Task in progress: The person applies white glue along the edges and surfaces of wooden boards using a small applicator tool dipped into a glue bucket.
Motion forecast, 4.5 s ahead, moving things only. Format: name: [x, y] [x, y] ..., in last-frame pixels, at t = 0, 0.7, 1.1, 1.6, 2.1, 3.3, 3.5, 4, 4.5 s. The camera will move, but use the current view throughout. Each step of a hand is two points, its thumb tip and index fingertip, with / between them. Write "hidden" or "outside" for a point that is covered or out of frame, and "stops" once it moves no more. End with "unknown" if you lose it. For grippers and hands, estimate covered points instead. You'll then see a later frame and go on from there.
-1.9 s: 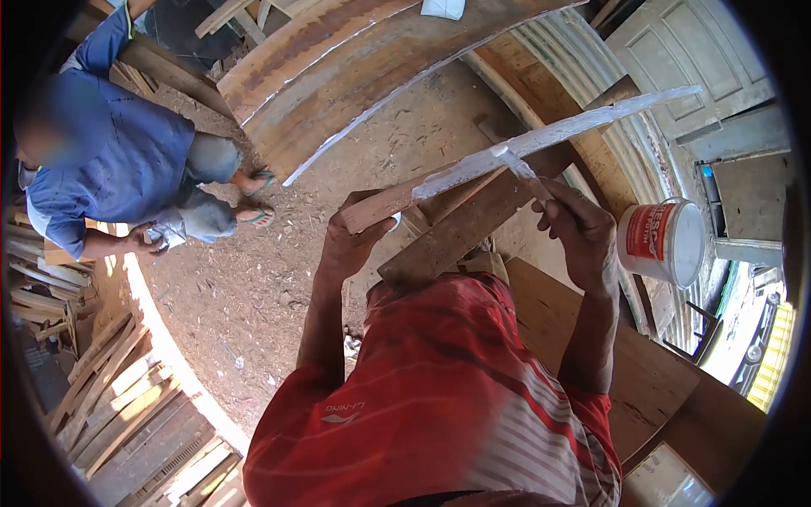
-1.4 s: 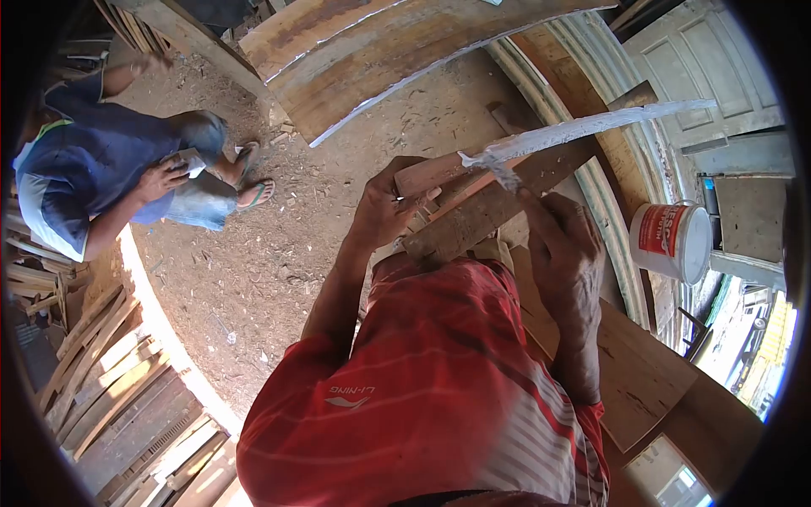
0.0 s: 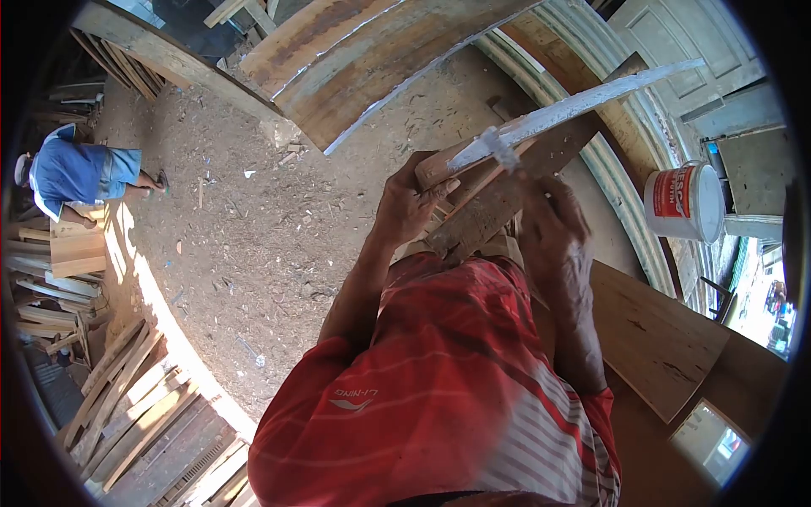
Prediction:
long wooden board with glue-coated edge: [558, 114] [564, 114] [566, 107] [545, 115] [582, 99] [565, 94] [555, 97] [560, 102] [572, 106]
small flat glue applicator stick: [507, 157] [561, 146] [502, 144] [460, 156] hidden hidden hidden [697, 213] hidden
left hand: [456, 181]/[448, 158] [448, 188]/[440, 160] [448, 183]/[438, 153] [447, 185]/[437, 159] [449, 177]/[451, 150] [428, 187]/[404, 168] [424, 190]/[395, 162] [431, 188]/[403, 160] [443, 189]/[429, 161]
right hand: [529, 212]/[521, 176] [570, 183]/[572, 153] [523, 190]/[516, 159] [494, 205]/[481, 173] [711, 188]/[715, 169] [688, 219]/[684, 216] [690, 226]/[686, 221] [699, 214]/[700, 223] [719, 224]/[715, 224]

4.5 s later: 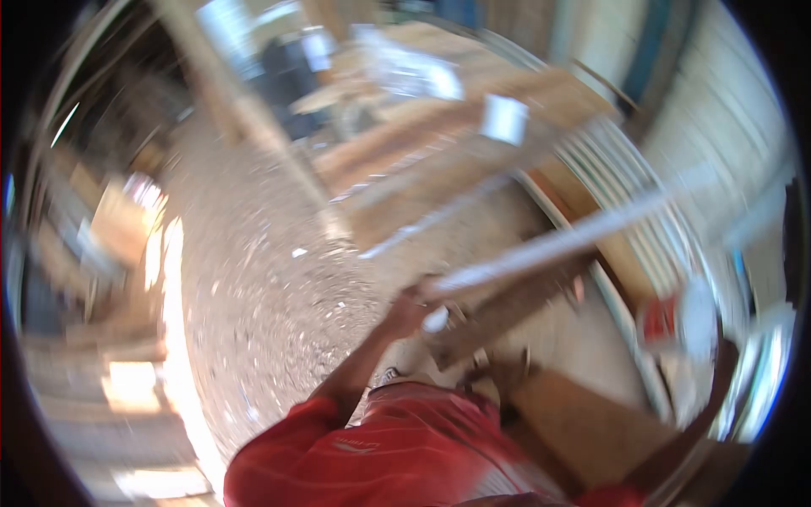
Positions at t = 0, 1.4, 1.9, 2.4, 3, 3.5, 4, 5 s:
long wooden board with glue-coated edge: [558, 245] [515, 282] [511, 287] [511, 284] [502, 281] [517, 268] [548, 249] [524, 239]
small flat glue applicator stick: hidden hidden hidden hidden hidden hidden [628, 284] [466, 277]
left hand: [441, 303]/[436, 281] [444, 310]/[444, 283] [440, 312]/[444, 279] [441, 313]/[444, 280] [434, 312]/[438, 285] [434, 303]/[441, 272] [441, 296]/[440, 271] [435, 287]/[440, 267]
right hand: [715, 337]/[711, 338] [589, 243]/[588, 245] [591, 234]/[589, 237] [592, 232]/[590, 236] [604, 234]/[602, 240] [707, 297]/[705, 297] [628, 310]/[625, 296] [473, 317]/[468, 285]

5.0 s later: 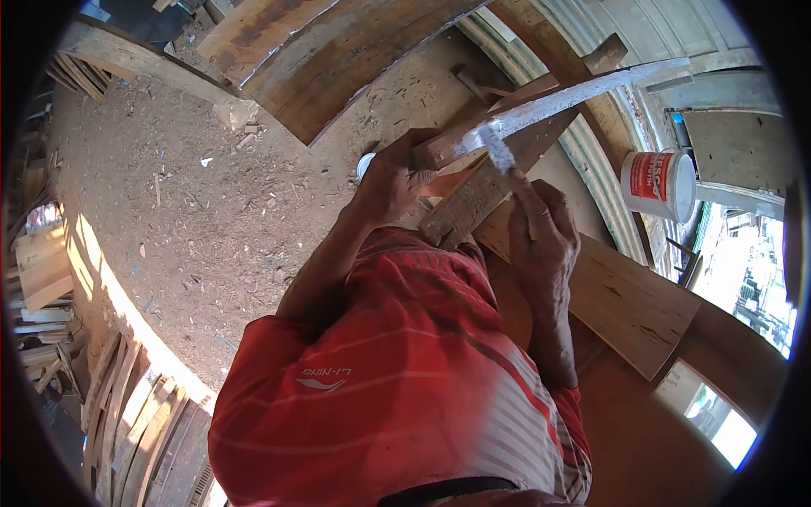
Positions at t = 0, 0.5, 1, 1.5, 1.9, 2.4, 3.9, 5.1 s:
long wooden board with glue-coated edge: [558, 100] [550, 104] [549, 104] [549, 102] [545, 105] [542, 104] [542, 102] [535, 103]
small flat glue applicator stick: [503, 157] [496, 158] [476, 173] [464, 170] [456, 165] [534, 148] [574, 124] [500, 140]
right hand: [520, 209]/[518, 172] [501, 213]/[497, 180] [490, 224]/[487, 189] [481, 223]/[478, 187] [472, 228]/[472, 182] [520, 209]/[534, 169] [564, 170]/[570, 142] [509, 204]/[518, 165]

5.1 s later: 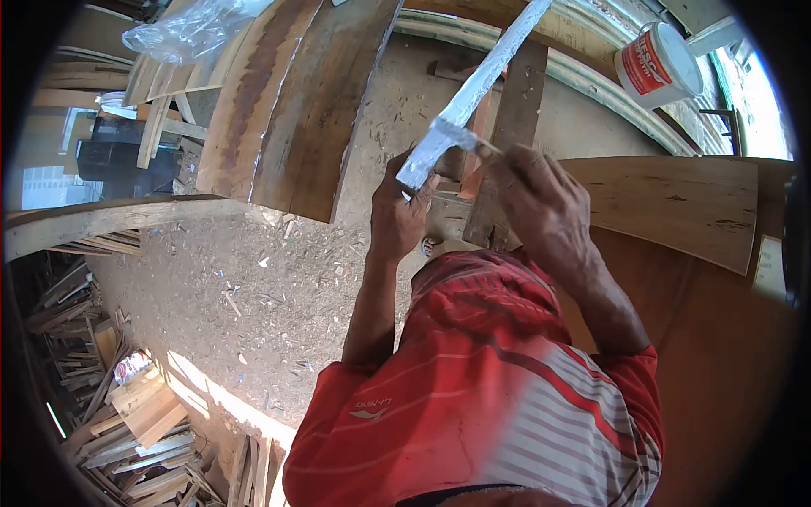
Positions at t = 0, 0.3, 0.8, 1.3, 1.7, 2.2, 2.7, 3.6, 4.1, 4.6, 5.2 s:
long wooden board with glue-coated edge: [485, 76] [493, 66] [488, 73] [488, 70] [490, 70] [492, 67] [491, 70] [491, 71] [494, 68] stops
small flat glue applicator stick: [465, 139] [542, 57] [489, 107] [556, 20] [515, 83] [538, 50] [492, 113] [471, 160] [499, 136] [453, 160] [493, 61]
right hand: [509, 192]/[492, 153] [564, 107]/[553, 77] [532, 159]/[512, 119] [578, 50]/[569, 30] [559, 96]/[544, 72] [567, 71]/[556, 48] [534, 141]/[514, 115] [499, 200]/[489, 166] [511, 173]/[505, 150] [454, 187]/[451, 170] [524, 61]/[523, 55]

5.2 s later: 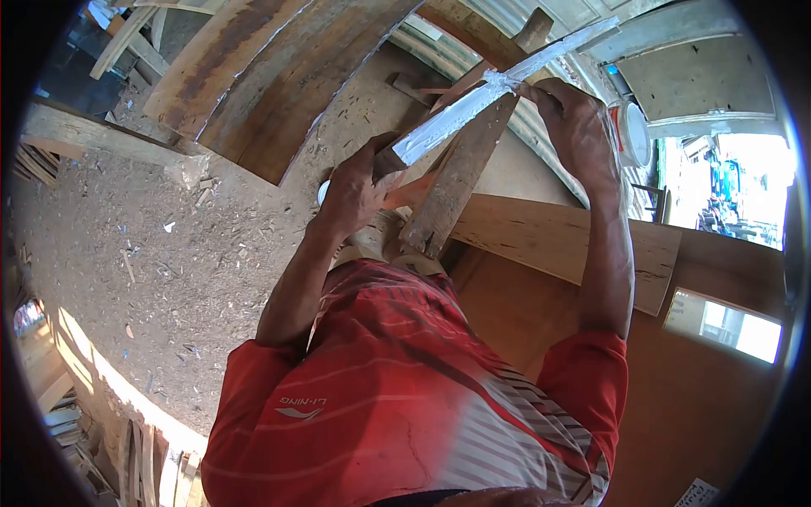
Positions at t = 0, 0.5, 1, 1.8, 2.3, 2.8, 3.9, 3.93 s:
long wooden board with glue-coated edge: [501, 86] [496, 90] [511, 85] [484, 93] [483, 93] [484, 92] [461, 117] [461, 118]
small flat glue applicator stick: [511, 84] [454, 115] [557, 88] [586, 51] [584, 55] [580, 57] [524, 101] [515, 107]
left hand: [397, 169]/[394, 138] [398, 174]/[397, 142] [393, 183]/[392, 150] [346, 235]/[331, 207] [348, 235]/[328, 209] [349, 232]/[330, 209] [343, 240]/[330, 207] [345, 239]/[333, 205]
right hand: [537, 94]/[536, 89] [480, 118]/[480, 106] [572, 112]/[564, 99] [593, 74]/[590, 60] [595, 76]/[590, 60] [594, 81]/[589, 62] [548, 138]/[539, 106] [541, 146]/[532, 112]

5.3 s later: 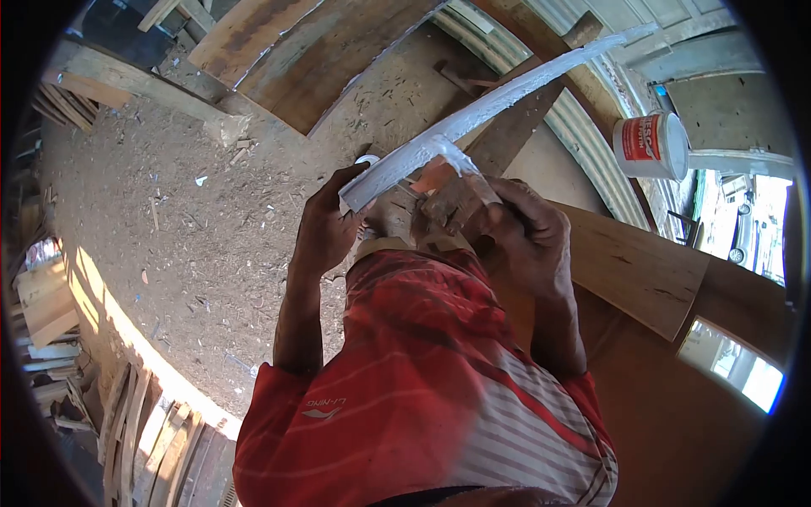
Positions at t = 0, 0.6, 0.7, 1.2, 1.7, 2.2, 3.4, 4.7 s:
long wooden board with glue-coated edge: [488, 108] [498, 89] stops
small flat glue applicator stick: [469, 172] [646, 92] [649, 76] [631, 50] [633, 49] [639, 48] [629, 50] [621, 52]
left hand: [370, 199]/[365, 167] [307, 241]/[295, 221] [296, 250]/[277, 228] [296, 249]/[281, 226] [299, 277]/[279, 220] [303, 265]/[280, 220] [298, 234]/[276, 215] [293, 241]/[268, 215]
right hand: [489, 214]/[474, 182] [647, 114]/[641, 102] [650, 90]/[645, 80] [640, 75]/[635, 61] [639, 72]/[636, 55] [644, 71]/[642, 55] [637, 76]/[633, 57] [634, 74]/[632, 56]

